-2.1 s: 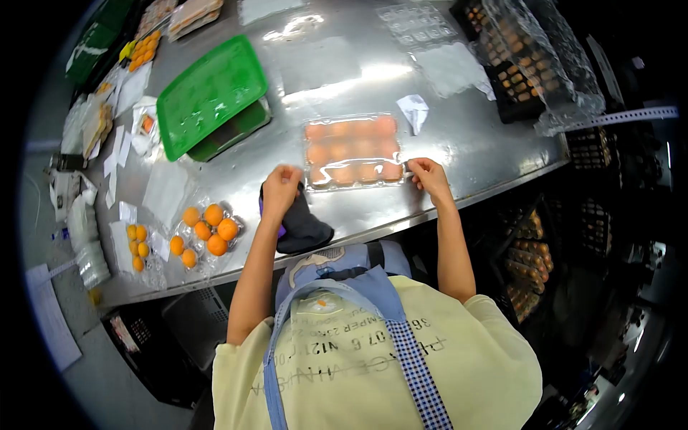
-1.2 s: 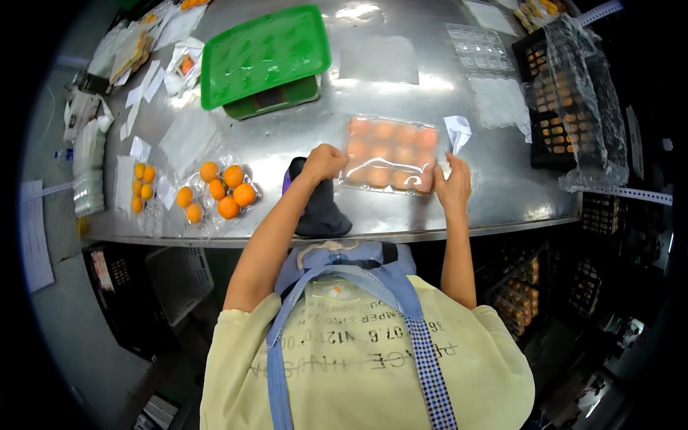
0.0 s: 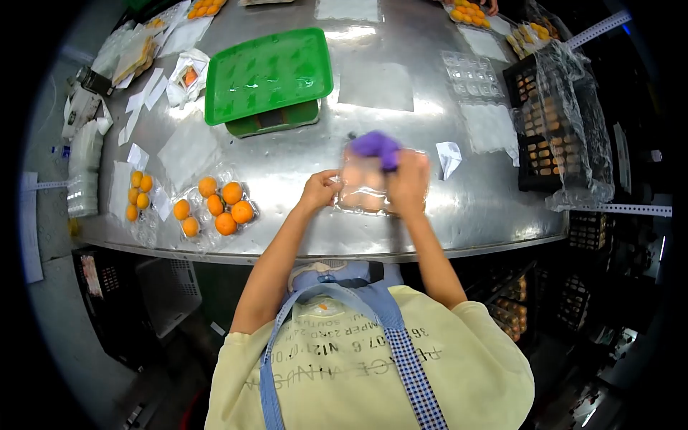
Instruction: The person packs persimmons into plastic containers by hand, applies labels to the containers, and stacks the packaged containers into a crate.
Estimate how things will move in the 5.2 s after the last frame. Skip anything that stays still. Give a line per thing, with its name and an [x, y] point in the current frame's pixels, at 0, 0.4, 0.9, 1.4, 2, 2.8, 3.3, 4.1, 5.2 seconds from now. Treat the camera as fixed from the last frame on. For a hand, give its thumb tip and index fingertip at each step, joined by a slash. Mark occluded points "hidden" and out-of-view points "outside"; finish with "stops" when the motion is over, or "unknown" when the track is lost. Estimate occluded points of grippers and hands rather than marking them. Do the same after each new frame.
clear plastic container of fruit: [382, 181] [389, 179] [379, 184] [372, 191] stops
purple and black cloth: [376, 148] [330, 153] [440, 168] [458, 172] [456, 179] [457, 179] [454, 183] stops
fruit picture label: [189, 77] [189, 77] [189, 77] [189, 77] [187, 78] [171, 77] [195, 65] [329, 238] [331, 231]
left hand: [339, 188]/[341, 176] [336, 188]/[337, 183] [342, 196]/[339, 184] [194, 146]/[193, 142] [188, 80]/[176, 91] [174, 77]/[173, 87] [187, 78]/[191, 86] [335, 227]/[330, 212] [318, 202]/[329, 207]
right hand: [391, 174]/[398, 154] [338, 190]/[342, 166] [435, 189]/[439, 183] [443, 192]/[459, 184] [442, 189]/[458, 183] [444, 187]/[459, 182] [452, 189]/[474, 178] [326, 203]/[334, 179] [336, 222]/[338, 217]

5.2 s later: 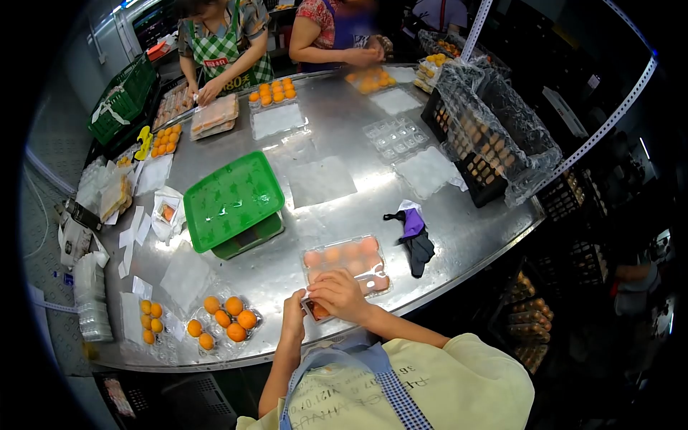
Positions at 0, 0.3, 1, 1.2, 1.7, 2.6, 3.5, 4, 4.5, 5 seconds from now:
clear plastic container of fruit: [346, 268] [346, 268] [346, 268] [346, 268] [346, 268] [346, 268] [346, 268] [346, 268] [344, 270] [307, 284]
fruit picture label: [317, 307] [316, 307] [319, 311] [320, 312] [316, 315] [339, 284] [341, 268] [341, 268] [341, 269] [302, 283]
white label backing paper: hidden hidden hidden hidden [309, 294] [311, 331] hidden hidden hidden [278, 333]
left hand: [300, 289]/[311, 291] [299, 289]/[311, 293] [300, 292]/[310, 292] [301, 291]/[311, 289] [298, 292]/[311, 291] [321, 291]/[321, 293] [329, 273]/[325, 279] [328, 273]/[324, 278] [319, 282]/[299, 280] [269, 293]/[265, 294]
right hand: [316, 298]/[315, 293] [316, 298]/[315, 292] [315, 300]/[311, 293] [317, 299]/[312, 293] [318, 302]/[316, 300] [362, 273]/[364, 273] [362, 261]/[364, 259] [361, 261]/[364, 260] [371, 255]/[379, 244] [343, 277]/[344, 264]

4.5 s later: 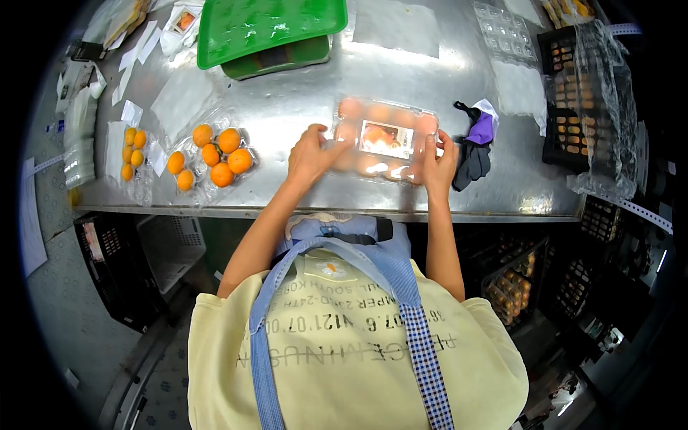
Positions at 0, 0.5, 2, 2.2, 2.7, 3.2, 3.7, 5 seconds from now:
clear plastic container of fruit: [384, 140] [331, 139] stops
fruit picture label: [386, 140] [328, 136] [323, 134] stops
white label backing paper: hidden [275, 190] [279, 178] [260, 184] [222, 173] [216, 151] [157, 80] [149, 74]
left hand: [351, 144]/[323, 131] [278, 138]/[272, 136] [249, 184]/[231, 153] [222, 191]/[202, 160] [177, 187]/[172, 160] [180, 154]/[183, 146] [144, 91]/[133, 93] [173, 30]/[165, 40]
right hand: [427, 140]/[440, 132] [382, 150]/[390, 133] [263, 175]/[261, 169] [240, 179]/[239, 174] [203, 163]/[206, 160] [198, 141]/[201, 127] [222, 134]/[225, 125] [230, 121]/[228, 116]

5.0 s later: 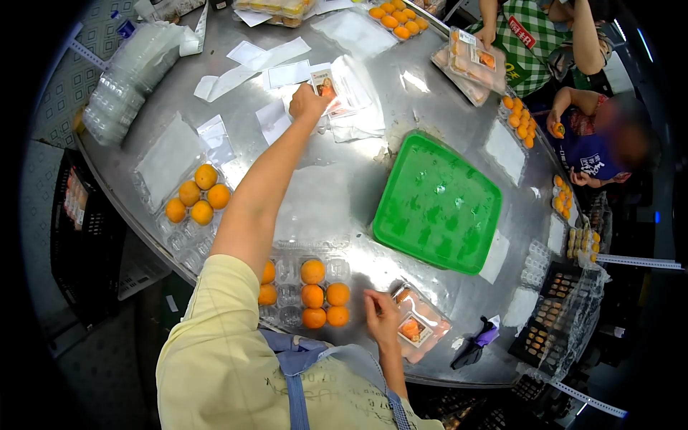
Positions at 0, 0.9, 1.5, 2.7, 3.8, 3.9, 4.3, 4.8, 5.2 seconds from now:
fruit picture label: [325, 86] [361, 343] [400, 371] [383, 357] [392, 372] [391, 369] [391, 360] stops
left hand: [332, 98]/[311, 94] [360, 347]/[367, 332] [411, 361]/[399, 367] [362, 323]/[374, 317] [415, 353]/[413, 350] [414, 352]/[412, 353] [411, 353]/[412, 356] [411, 363]/[411, 359] [408, 367]/[416, 349]
right hand: [369, 298]/[368, 292] [377, 344]/[388, 339] [416, 374]/[421, 375] [415, 390]/[419, 394] [425, 383]/[425, 377] [422, 378]/[422, 372] [420, 366]/[419, 360] [418, 363]/[417, 357] [427, 358]/[434, 348]

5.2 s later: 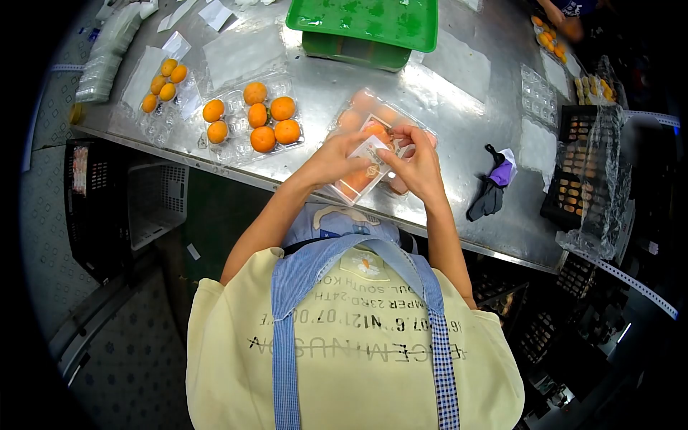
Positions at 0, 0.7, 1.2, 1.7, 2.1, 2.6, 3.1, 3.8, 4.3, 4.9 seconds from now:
fruit picture label: [360, 174] [365, 143] [205, 47] [191, 41] [181, 46] stops
left hand: [370, 164]/[378, 143] [337, 143]/[340, 143] [184, 55]/[185, 60] [179, 42]/[181, 43] [163, 54]/[154, 56] [198, 260]/[196, 260] [239, 282]/[240, 282] [129, 193]/[131, 191] [91, 119]/[93, 116] [88, 43]/[87, 41]
right hand: [389, 143]/[396, 130] [396, 138]/[398, 130] [411, 152]/[411, 148] [393, 144]/[394, 141] [385, 132]/[385, 131] [305, 121]/[304, 116] [189, 169]/[187, 166] [112, 139]/[116, 139] [116, 105]/[119, 104] [120, 95]/[124, 95]

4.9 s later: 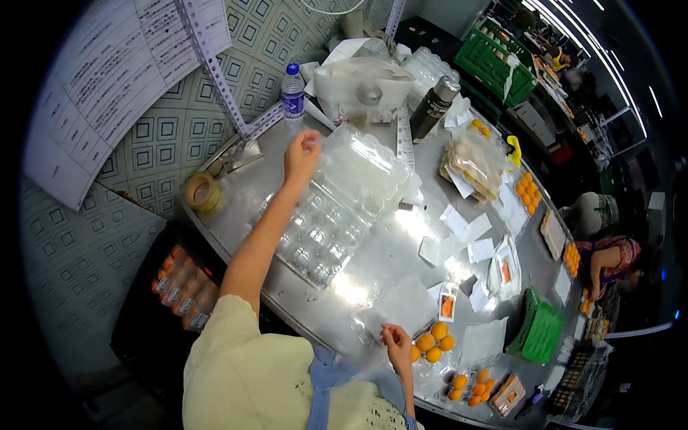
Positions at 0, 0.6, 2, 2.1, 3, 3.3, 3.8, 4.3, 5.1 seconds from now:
long white strip of barcode labels: hidden [310, 86] [465, 40] [474, 58] [537, 163] [521, 275] [460, 283] [453, 294] [417, 276]
left hand: [318, 143]/[315, 135] [310, 83]/[317, 90] [476, 61]/[475, 45] [494, 88]/[491, 68] [531, 253]/[561, 201] [479, 365]/[528, 340] [428, 390]/[456, 353] [441, 300]/[465, 300] [413, 289]/[418, 286]
right hand: [385, 330]/[383, 327] [376, 323]/[375, 321] [378, 337]/[379, 332] [379, 340]/[381, 334] [371, 351]/[374, 344] [387, 344]/[389, 336] [460, 322]/[480, 322] [469, 327]/[474, 330] [451, 304]/[459, 298]

